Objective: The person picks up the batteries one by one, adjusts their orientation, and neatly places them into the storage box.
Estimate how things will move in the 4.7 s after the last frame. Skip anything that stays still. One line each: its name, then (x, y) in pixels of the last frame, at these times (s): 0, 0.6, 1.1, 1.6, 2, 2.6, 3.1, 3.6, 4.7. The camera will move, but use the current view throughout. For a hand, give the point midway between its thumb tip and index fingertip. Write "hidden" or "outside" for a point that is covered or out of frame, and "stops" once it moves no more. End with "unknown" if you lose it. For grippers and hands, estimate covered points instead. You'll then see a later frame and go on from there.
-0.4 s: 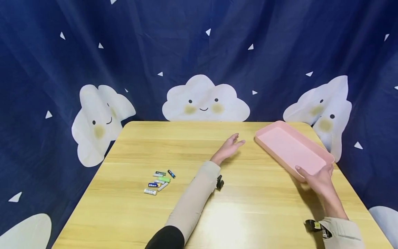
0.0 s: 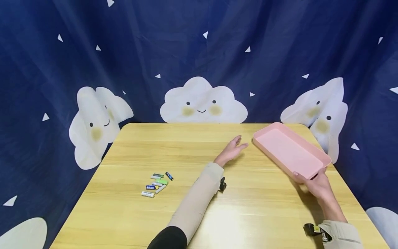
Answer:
pink plastic tray: (291, 151) (284, 154) (280, 155) (276, 155) (269, 153) (257, 150) (247, 149) (235, 147) (219, 147)
left hand: (243, 139) (248, 140) (251, 147) (253, 150) (246, 150) (236, 151) (226, 151) (214, 150) (198, 153)
right hand: (306, 169) (300, 174) (298, 174) (294, 173) (287, 170) (276, 165) (269, 160) (259, 156) (241, 154)

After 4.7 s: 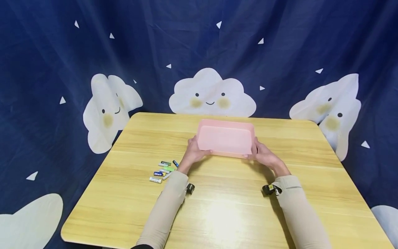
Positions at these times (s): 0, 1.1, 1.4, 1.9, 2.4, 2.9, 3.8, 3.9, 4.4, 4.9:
pink plastic tray: (226, 138) (218, 141) stops
left hand: (205, 144) (195, 147) (195, 148) (195, 148) (196, 148) (196, 148) (196, 150) (196, 149) (178, 142) (170, 158)
right hand: (248, 147) (241, 148) stops

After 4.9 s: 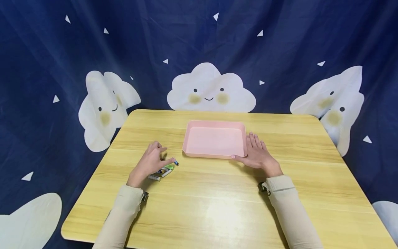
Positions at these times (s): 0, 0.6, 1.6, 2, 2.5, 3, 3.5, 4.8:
small blue battery: (176, 163) (176, 163) (175, 160) (176, 156) (175, 147) (178, 139) (182, 135) (188, 132)
left hand: (169, 155) (171, 165) (173, 163) (175, 158) (174, 149) (177, 141) (181, 137) (187, 133)

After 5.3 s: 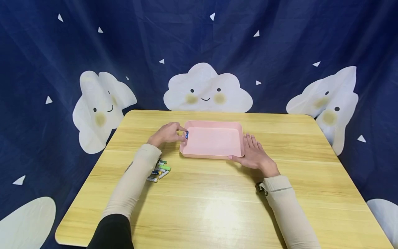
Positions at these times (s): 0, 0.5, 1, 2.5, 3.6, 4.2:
left hand: (185, 136) (185, 138) (184, 141) (180, 134) (157, 157) (160, 164)

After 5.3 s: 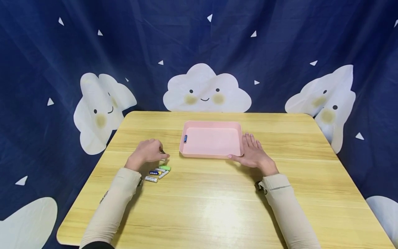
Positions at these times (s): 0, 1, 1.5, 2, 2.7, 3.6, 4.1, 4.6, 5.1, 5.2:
black and green battery: (163, 152) (173, 140) (178, 137) (181, 135) (185, 135) (187, 136) stops
left hand: (162, 158) (173, 143) (178, 139) (180, 137) (184, 136) (187, 138) stops

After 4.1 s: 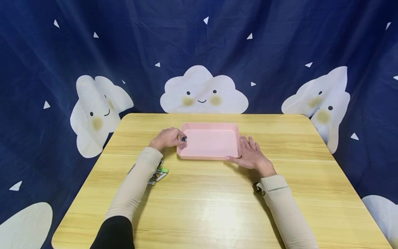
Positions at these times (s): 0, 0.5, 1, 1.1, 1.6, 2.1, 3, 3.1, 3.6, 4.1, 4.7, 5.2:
left hand: (185, 142) (184, 142) (184, 142) (184, 141) (184, 141) (185, 141) (179, 134) (176, 134) (165, 138) (154, 154) (156, 162) (157, 163)

